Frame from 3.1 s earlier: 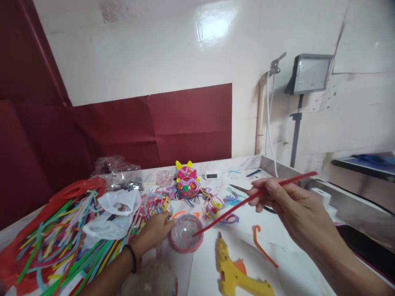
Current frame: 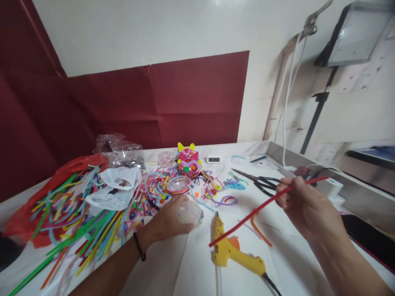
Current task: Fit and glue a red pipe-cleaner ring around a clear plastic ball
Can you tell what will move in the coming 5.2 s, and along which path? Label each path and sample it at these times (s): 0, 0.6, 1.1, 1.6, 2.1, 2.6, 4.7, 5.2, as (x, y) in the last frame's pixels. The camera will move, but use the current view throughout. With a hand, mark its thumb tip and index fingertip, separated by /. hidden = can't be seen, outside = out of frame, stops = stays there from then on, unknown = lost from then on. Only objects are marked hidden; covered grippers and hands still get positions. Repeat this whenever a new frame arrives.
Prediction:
red pipe cleaner: (268, 201) (248, 204) (232, 203) (231, 203) (230, 206) (222, 207) (244, 228) (223, 206)
clear plastic ball with colored specks: (188, 216) (188, 220) (189, 220) (189, 220) (189, 220) (189, 220) (192, 227) (189, 228)
left hand: (191, 226)/(191, 201) (173, 206)/(176, 205) (186, 233)/(192, 227) (178, 214)/(184, 212) (183, 219)/(185, 226) (174, 209)/(180, 214) (188, 244)/(190, 208) (182, 218)/(179, 233)
right hand: (295, 177)/(283, 181) (272, 183)/(265, 186) (256, 190)/(252, 192) (256, 194)/(253, 194) (255, 197)/(253, 196) (254, 196)/(255, 191) (266, 190)/(254, 205) (266, 186)/(262, 188)

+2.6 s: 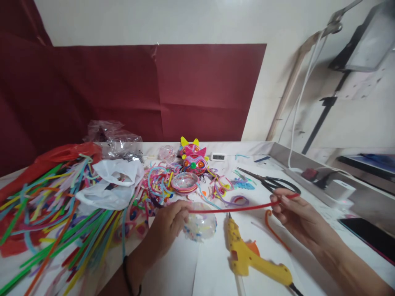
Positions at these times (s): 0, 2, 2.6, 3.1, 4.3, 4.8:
red pipe cleaner: (243, 209) (274, 233) (250, 208) (292, 259) hidden hidden
clear plastic ball with colored specks: (199, 223) (204, 230) (205, 232) (205, 232) (198, 219) (203, 219)
left hand: (187, 209)/(192, 215) (200, 249)/(202, 208) (200, 221)/(195, 239) (203, 230)/(206, 245) (196, 233)/(189, 198) (202, 243)/(189, 198)
right hand: (279, 197)/(277, 191) (298, 191)/(282, 207) (303, 186)/(291, 188) (230, 247)/(212, 235) unknown

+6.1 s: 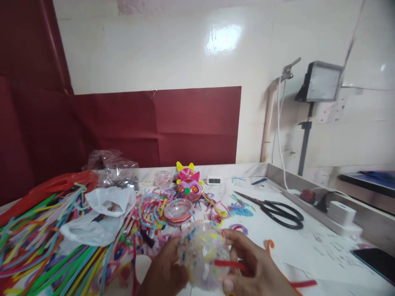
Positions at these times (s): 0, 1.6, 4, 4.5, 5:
red pipe cleaner: (239, 266) (237, 271) (241, 278) (242, 276) (243, 273)
clear plastic ball with colored specks: (203, 257) (202, 266) (205, 256) (206, 254) (207, 252)
left hand: (189, 262)/(193, 244) (180, 240)/(197, 249) unknown
right hand: (226, 283)/(214, 237) (223, 286)/(217, 239) outside/(237, 279) unknown

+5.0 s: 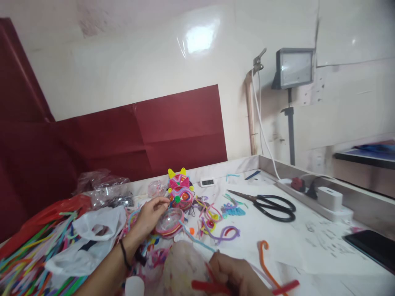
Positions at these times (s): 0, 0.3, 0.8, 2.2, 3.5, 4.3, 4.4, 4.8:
red pipe cleaner: (222, 289) (220, 289) (222, 237) (209, 260) (256, 285) (199, 286) stops
clear plastic ball with colored specks: (187, 270) (186, 279) (200, 250) (186, 242) (193, 254) stops
left hand: (168, 204)/(170, 204) (169, 234)/(171, 228) (179, 256)/(189, 244) (185, 272)/(178, 232) (190, 271)/(190, 257) (185, 264)/(185, 261) (184, 264)/(185, 258) (185, 268)/(185, 259)
right hand: outside/(222, 290) outside/(218, 293) (217, 247)/(218, 253) (213, 260)/(215, 278) (204, 287)/outside (206, 289)/outside stops

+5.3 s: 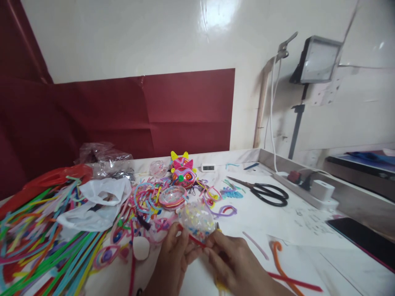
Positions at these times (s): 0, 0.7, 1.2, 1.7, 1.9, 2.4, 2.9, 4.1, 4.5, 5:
red pipe cleaner: (204, 245) (209, 235) (210, 235) (215, 227) (216, 225) (220, 228) (221, 224) (216, 243) (214, 250) (214, 262)
clear plastic ball with colored specks: (197, 222) (193, 218) (194, 218) (194, 217) (192, 215) (193, 218) (190, 226) stops
left hand: (192, 226)/(189, 226) (184, 222)/(180, 218) (181, 224)/(180, 219) (179, 221)/(179, 216) (178, 221)/(179, 214) (182, 221)/(179, 221) (185, 220)/(180, 225) (178, 217)/(175, 217) (174, 217)/(171, 218) (177, 217)/(174, 221)
right hand: (208, 250)/(209, 257) (213, 236)/(213, 243) (212, 235)/(217, 240) (220, 226)/(217, 232) (221, 222)/(217, 232) (227, 225)/(224, 236) (224, 221)/(224, 232) (222, 241)/(226, 251) (220, 255)/(217, 262) (221, 262)/(219, 275)

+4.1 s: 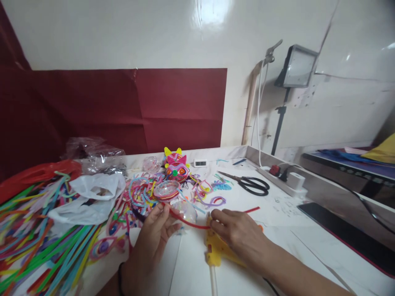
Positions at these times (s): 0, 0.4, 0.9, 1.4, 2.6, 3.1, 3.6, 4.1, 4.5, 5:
red pipe cleaner: (207, 228) (206, 233) (206, 243) (204, 220) (207, 212) (210, 216) (210, 216) (208, 220) (207, 225) (207, 228)
left hand: (173, 207)/(170, 207) (170, 207)/(167, 208) (172, 207)/(170, 211) (165, 207)/(163, 207) (171, 208)/(166, 208) (177, 210)/(171, 211) (179, 209)/(173, 210) (182, 209)/(174, 203) (178, 208)/(175, 219) (176, 208)/(175, 218)
right hand: (212, 226)/(216, 234) (211, 236)/(208, 243) (211, 243)/(210, 253) (209, 217)/(203, 221) (207, 209)/(206, 206) (212, 212)/(209, 211) (212, 211)/(210, 215) (211, 214)/(209, 220) (211, 219)/(208, 228) (212, 223)/(209, 231)

